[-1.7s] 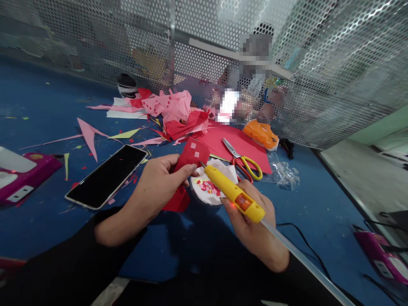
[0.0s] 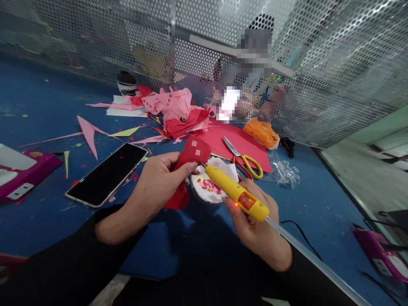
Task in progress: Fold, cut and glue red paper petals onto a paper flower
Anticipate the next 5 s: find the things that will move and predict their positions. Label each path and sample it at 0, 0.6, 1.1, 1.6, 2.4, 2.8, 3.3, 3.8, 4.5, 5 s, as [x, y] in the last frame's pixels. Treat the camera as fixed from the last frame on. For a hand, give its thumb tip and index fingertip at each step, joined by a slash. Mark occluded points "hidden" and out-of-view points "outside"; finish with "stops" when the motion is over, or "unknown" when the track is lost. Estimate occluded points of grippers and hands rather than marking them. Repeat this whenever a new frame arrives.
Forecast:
yellow hot glue gun: [236, 192] [238, 189] [242, 190] [263, 173] [279, 160] [277, 162] [283, 165] stops
left hand: [199, 162]/[198, 170] [199, 165]/[197, 173] [197, 161]/[196, 170] [201, 163]/[196, 171] [202, 164]/[197, 172] [201, 162]/[197, 171] [197, 163]/[197, 170] [198, 163]/[197, 171] [203, 169]/[200, 177] [203, 173]/[192, 155]

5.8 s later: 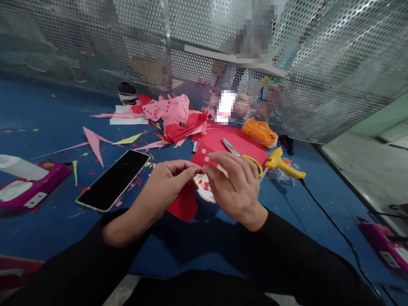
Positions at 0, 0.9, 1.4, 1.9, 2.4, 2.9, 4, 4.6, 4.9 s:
tiny pink paper square: [201, 168] [199, 166] [204, 166] [206, 170] [221, 161] [212, 168] [206, 172] [210, 169] [207, 171]
left hand: [204, 167]/[205, 174] [204, 167]/[202, 167] [201, 167]/[203, 170] [202, 171]/[207, 172] [203, 172]/[204, 176] [210, 177]/[203, 173] [207, 176]/[199, 185] [208, 172]/[204, 182] [210, 176]/[201, 182]
right hand: [210, 170]/[202, 167] [204, 178]/[197, 172] [214, 164]/[210, 164] [210, 167]/[209, 170] [223, 159]/[225, 164] [214, 165]/[216, 170] [209, 170]/[211, 175] [210, 168]/[216, 162] [208, 172]/[211, 165]

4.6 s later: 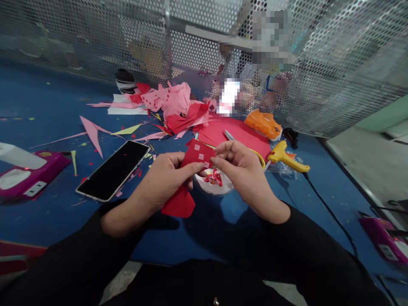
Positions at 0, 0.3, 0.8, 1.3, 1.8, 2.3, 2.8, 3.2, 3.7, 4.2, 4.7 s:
red paper cutout with pink squares: [189, 173] [187, 176] [188, 176] [188, 175] [192, 168] [200, 175] [201, 172] [201, 173] [201, 170] [202, 169] [203, 167]
tiny pink paper square: [211, 160] [208, 162] [209, 162] [210, 161] [209, 159] [215, 163] [218, 161] [220, 161] stops
left hand: [209, 163]/[204, 174] [211, 167]/[202, 173] [210, 166]/[204, 171] [209, 168]/[203, 170] [208, 161]/[203, 171] [210, 172]/[202, 182] [205, 169]/[200, 179] [205, 169]/[201, 178] [207, 167]/[201, 174] [206, 166]/[202, 173] [209, 164]/[203, 171]
right hand: [211, 159]/[217, 153] [209, 163]/[213, 157] [209, 162]/[214, 156] [210, 161]/[215, 155] [215, 156]/[222, 150] [213, 168]/[221, 158] [218, 164]/[226, 156] [222, 162]/[228, 157] [223, 164]/[228, 159] [223, 163]/[228, 156] [223, 163]/[228, 154]

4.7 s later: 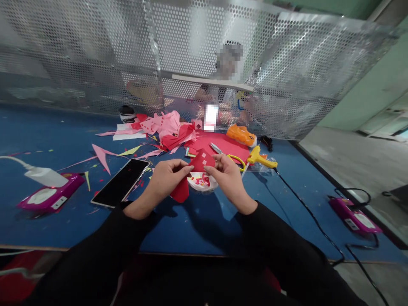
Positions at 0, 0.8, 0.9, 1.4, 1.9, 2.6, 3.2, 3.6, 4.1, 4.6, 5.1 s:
yellow hot glue gun: [259, 157] [259, 157] [259, 157] [257, 156] [257, 154] [218, 182] [216, 184] stops
red paper cutout with pink squares: [192, 170] [199, 153] [198, 151] [201, 157] [203, 164] [202, 166] [202, 165] [206, 167] stops
tiny pink paper square: [205, 162] [218, 156] [216, 156] [217, 165] [216, 178] hidden hidden hidden hidden hidden hidden
left hand: [195, 167]/[192, 174] [188, 159]/[182, 158] [186, 159]/[182, 159] [186, 159]/[183, 160] [187, 157]/[184, 164] [193, 166]/[195, 166] stops
right hand: [205, 165]/[210, 160] [219, 151]/[223, 150] [226, 149]/[227, 148] [265, 165]/[263, 159] [260, 161]/[261, 156] [211, 186]/[209, 182] [211, 187]/[209, 186] [208, 190]/[210, 185] [209, 189]/[210, 186] [210, 189]/[211, 188] [212, 189]/[213, 189]

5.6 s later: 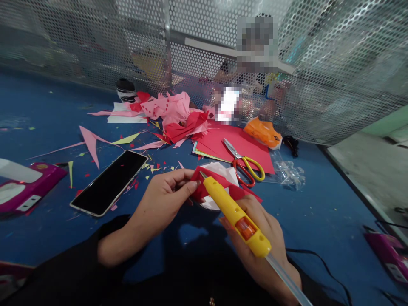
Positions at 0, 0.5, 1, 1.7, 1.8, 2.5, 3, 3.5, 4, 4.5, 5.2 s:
yellow hot glue gun: [235, 214] [236, 214] [236, 214] [249, 208] [260, 202] [292, 163] [293, 165] [298, 171] stops
red paper cutout with pink squares: [224, 182] [224, 181] [224, 181] [217, 182] [222, 183] [219, 176] [207, 156] [194, 143] [198, 146] [200, 147] [194, 144]
tiny pink paper square: hidden hidden hidden hidden hidden [231, 200] [226, 176] [214, 158] [217, 166] [218, 167] [212, 160]
left hand: [204, 181]/[209, 179] [204, 182]/[209, 179] [204, 182]/[208, 182] [204, 183]/[204, 186] [204, 182]/[205, 184] [198, 173]/[195, 168] [184, 160]/[183, 158] [168, 150]/[170, 148] [175, 154]/[175, 152] [177, 156]/[178, 153] [173, 151]/[173, 149]
right hand: [227, 214]/[229, 217] [228, 214]/[230, 217] [228, 214]/[231, 218] [234, 208]/[238, 202] [243, 205]/[243, 197] [294, 171]/[294, 168] [295, 173]/[297, 168] [211, 187]/[209, 191] [203, 187]/[202, 192] [206, 187]/[205, 189] [208, 189]/[205, 191]

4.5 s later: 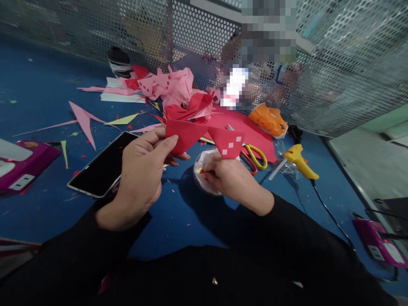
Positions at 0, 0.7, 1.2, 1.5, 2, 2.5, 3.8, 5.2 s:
red paper cutout with pink squares: [206, 129] [199, 126] [233, 140] [231, 149] [234, 160] [231, 158] [236, 161] [228, 165]
tiny pink paper square: [224, 151] [218, 144] hidden hidden hidden hidden hidden hidden
tiny pink paper square: hidden hidden [233, 151] [240, 149] [227, 157] [225, 154] [231, 146] [225, 157]
left hand: [181, 137]/[182, 134] [176, 132]/[175, 131] [217, 136]/[211, 136] [214, 147]/[213, 143] [225, 159]/[220, 148] [222, 160]/[221, 159] stops
right hand: [207, 173]/[207, 175] [211, 174]/[209, 176] [234, 150]/[233, 155] [243, 148]/[243, 155] [231, 155]/[230, 159] [230, 153]/[229, 160] [236, 148]/[232, 151] [231, 155]/[233, 162]

